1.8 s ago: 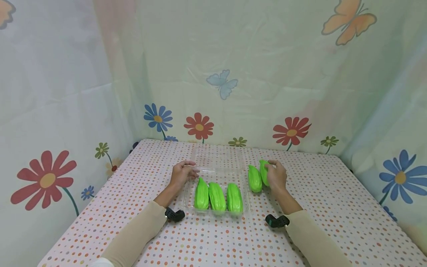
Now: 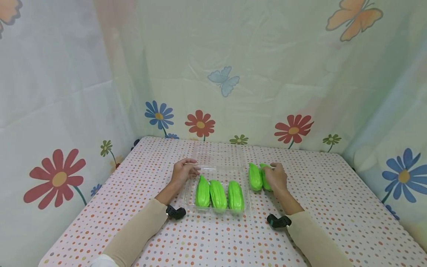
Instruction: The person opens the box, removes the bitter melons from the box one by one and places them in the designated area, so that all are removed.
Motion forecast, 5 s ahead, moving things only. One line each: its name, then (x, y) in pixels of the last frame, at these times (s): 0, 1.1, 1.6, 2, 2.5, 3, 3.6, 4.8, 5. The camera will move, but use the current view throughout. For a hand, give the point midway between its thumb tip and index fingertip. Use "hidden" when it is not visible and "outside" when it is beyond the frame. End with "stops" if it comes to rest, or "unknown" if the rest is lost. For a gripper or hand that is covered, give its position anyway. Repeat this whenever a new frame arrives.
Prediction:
right hand: (279, 165) (270, 157) (260, 158) (251, 163) (241, 172) (238, 177) (237, 189) (235, 193) (235, 192)

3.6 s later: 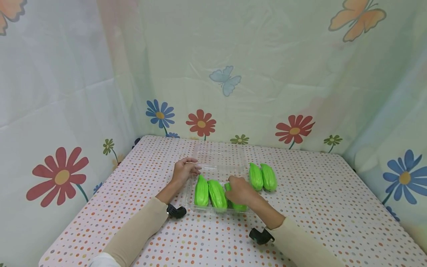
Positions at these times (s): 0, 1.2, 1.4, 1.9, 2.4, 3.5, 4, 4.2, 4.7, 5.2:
green bitter melon: (236, 197) (235, 197) (233, 195) (232, 186) (238, 176) (259, 169) (269, 167) (272, 167) (280, 170) (282, 173)
right hand: (238, 188) (236, 192) (235, 192) (235, 176) (241, 167) (265, 160) (275, 159) (279, 158) (287, 158) (289, 160)

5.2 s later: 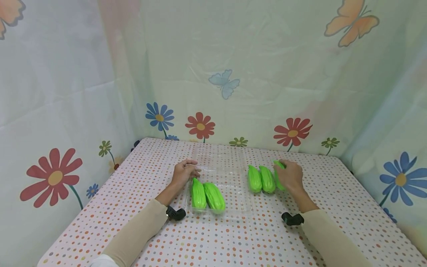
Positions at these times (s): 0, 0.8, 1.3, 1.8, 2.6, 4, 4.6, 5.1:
right hand: (288, 162) (285, 165) (283, 166) (285, 166) (291, 161) (259, 159) (238, 170) (227, 177)

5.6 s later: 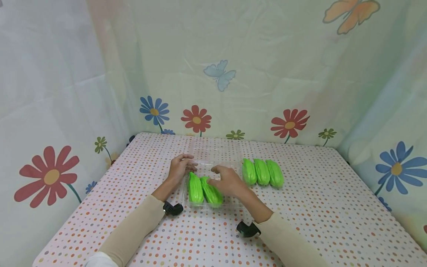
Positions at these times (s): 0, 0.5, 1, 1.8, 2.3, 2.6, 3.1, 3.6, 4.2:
green bitter melon: (212, 192) (212, 192) (211, 190) (211, 190) (211, 187) (211, 186) (210, 184) (214, 180) (220, 175)
right hand: (218, 175) (214, 181) (215, 185) (216, 183) (214, 180) (214, 180) (215, 177) (218, 174) (224, 169)

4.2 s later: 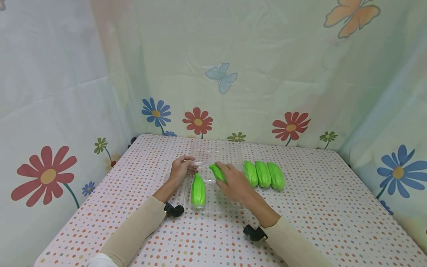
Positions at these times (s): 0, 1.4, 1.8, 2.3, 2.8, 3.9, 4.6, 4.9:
green bitter melon: (221, 177) (241, 162) (251, 158) (257, 157) (268, 154) (289, 158) (289, 167) (288, 169)
right hand: (225, 171) (247, 155) (256, 151) (263, 150) (275, 147) (295, 150) (297, 156) (296, 158)

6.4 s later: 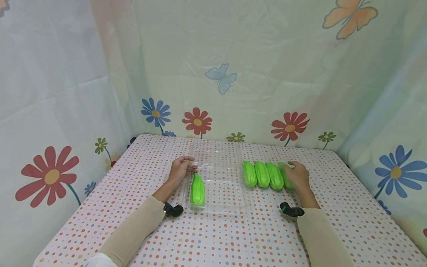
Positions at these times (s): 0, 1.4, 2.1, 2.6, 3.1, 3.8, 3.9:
right hand: (296, 163) (296, 151) (286, 145) (273, 145) (262, 146) (243, 154) (240, 155)

